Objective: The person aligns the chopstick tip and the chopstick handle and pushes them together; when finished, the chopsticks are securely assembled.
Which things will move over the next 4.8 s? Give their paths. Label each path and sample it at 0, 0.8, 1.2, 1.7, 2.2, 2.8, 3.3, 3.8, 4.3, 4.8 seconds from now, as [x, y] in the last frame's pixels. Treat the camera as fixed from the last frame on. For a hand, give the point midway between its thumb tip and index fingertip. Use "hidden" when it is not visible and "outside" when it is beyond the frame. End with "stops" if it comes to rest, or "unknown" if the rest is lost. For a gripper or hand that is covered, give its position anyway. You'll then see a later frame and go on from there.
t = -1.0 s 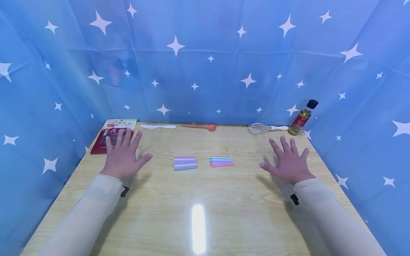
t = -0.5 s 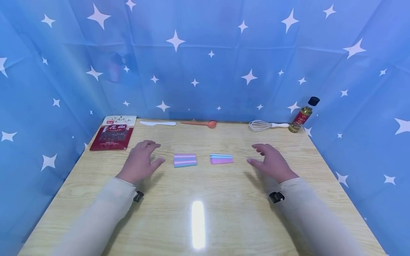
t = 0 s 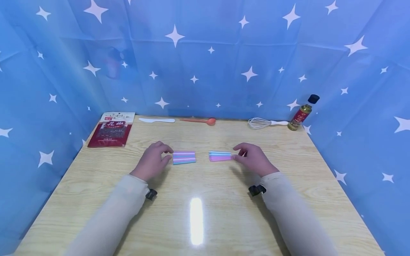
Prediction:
blue chopstick handle: [184, 164] [184, 164] [184, 164] [184, 164] [186, 164] [186, 165] [189, 163] [188, 156] stops
blue chopstick tip: [220, 156] [220, 156] [220, 156] [220, 156] [216, 154] [217, 154] [217, 155] [210, 150] stops
left hand: [177, 155] [183, 161] [184, 163] [184, 164] [182, 165] [181, 166] [183, 164] [185, 159] [185, 156] [185, 153]
right hand: [238, 153] [228, 157] [227, 157] [228, 157] [229, 157] [230, 158] [230, 158] [222, 154] [220, 151] [220, 150]

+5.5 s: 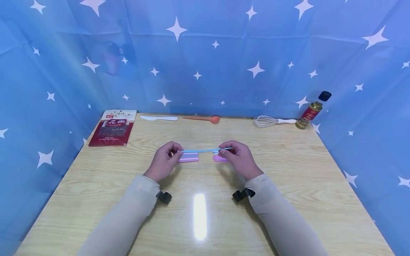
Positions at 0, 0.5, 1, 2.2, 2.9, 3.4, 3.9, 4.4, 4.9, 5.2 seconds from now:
blue chopstick handle: [190, 151] [192, 151] [191, 150] [191, 150] [192, 150] [192, 150] [191, 151] [169, 141] [163, 142] [161, 143]
blue chopstick tip: [213, 150] [214, 149] [212, 149] [212, 150] [212, 150] [212, 150] [212, 150] [188, 135] [181, 136] [179, 135]
left hand: [187, 152] [187, 151] [187, 151] [186, 150] [186, 150] [187, 150] [186, 151] [165, 143] [158, 145] [155, 145]
right hand: [225, 149] [224, 148] [224, 149] [222, 151] [225, 149] [224, 149] [223, 150] [234, 144] [239, 144] [238, 145]

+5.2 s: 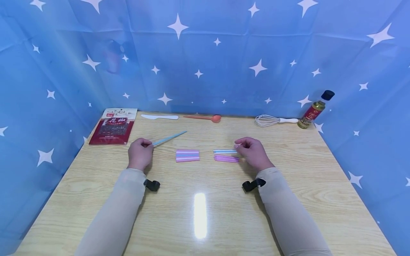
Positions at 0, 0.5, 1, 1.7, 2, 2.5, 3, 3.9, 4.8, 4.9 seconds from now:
blue chopstick tip: [224, 151] [224, 151] [224, 151] [223, 152] [224, 153] [223, 154] [224, 155] [222, 153] [212, 149] [212, 149]
left hand: [156, 144] [166, 144] [183, 157] [183, 157] [182, 158] [181, 158] [181, 159] [179, 158] [184, 151] [184, 150]
right hand: [240, 145] [237, 153] [236, 154] [237, 156] [237, 156] [238, 157] [238, 158] [236, 155] [226, 151] [226, 150]

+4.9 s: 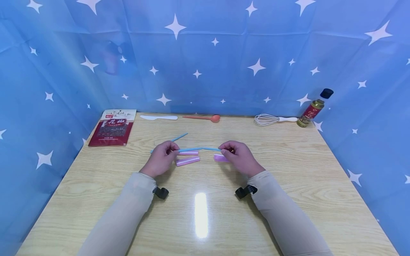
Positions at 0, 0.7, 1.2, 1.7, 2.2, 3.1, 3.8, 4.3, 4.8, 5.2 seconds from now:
blue chopstick handle: [189, 150] [190, 150] [190, 149] [190, 149] [176, 140] [160, 143] stops
blue chopstick tip: [211, 149] [211, 150] [211, 149] [211, 149] [198, 138] [179, 135] stops
left hand: [183, 151] [185, 150] [185, 149] [184, 148] [170, 142] [154, 145] [166, 145] [183, 161] stops
right hand: [225, 150] [226, 150] [227, 149] [226, 149] [229, 145] [230, 146] [233, 152] [232, 159] stops

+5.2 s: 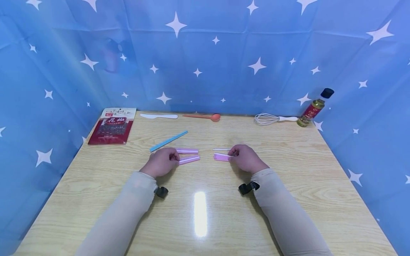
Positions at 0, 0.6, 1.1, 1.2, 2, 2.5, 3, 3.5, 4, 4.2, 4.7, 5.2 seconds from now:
white chopstick handle: [189, 160] [189, 160] [189, 159] [189, 159] [191, 151] [191, 152] [193, 157] [193, 152] stops
white chopstick tip: [224, 154] [224, 155] [224, 154] [224, 155] [215, 151] [213, 151] [214, 154] [213, 150] stops
left hand: [183, 162] [182, 162] [183, 160] [183, 160] [185, 154] [186, 154] [188, 158] [188, 154] stops
right hand: [235, 157] [235, 158] [235, 158] [235, 158] [226, 153] stops

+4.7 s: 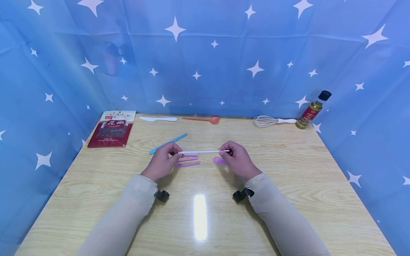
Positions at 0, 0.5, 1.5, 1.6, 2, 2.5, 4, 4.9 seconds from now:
white chopstick handle: [191, 152] [191, 153] [158, 139] [159, 140] [158, 139] [158, 142] [159, 145] [159, 145]
white chopstick tip: [211, 151] [211, 152] [177, 134] stops
left hand: [186, 154] [187, 154] [155, 142] [154, 143] [152, 142] [152, 144] [181, 154] [182, 155]
right hand: [225, 152] [225, 153] [227, 149] [227, 149] [227, 149] [227, 149] [232, 153] [236, 155]

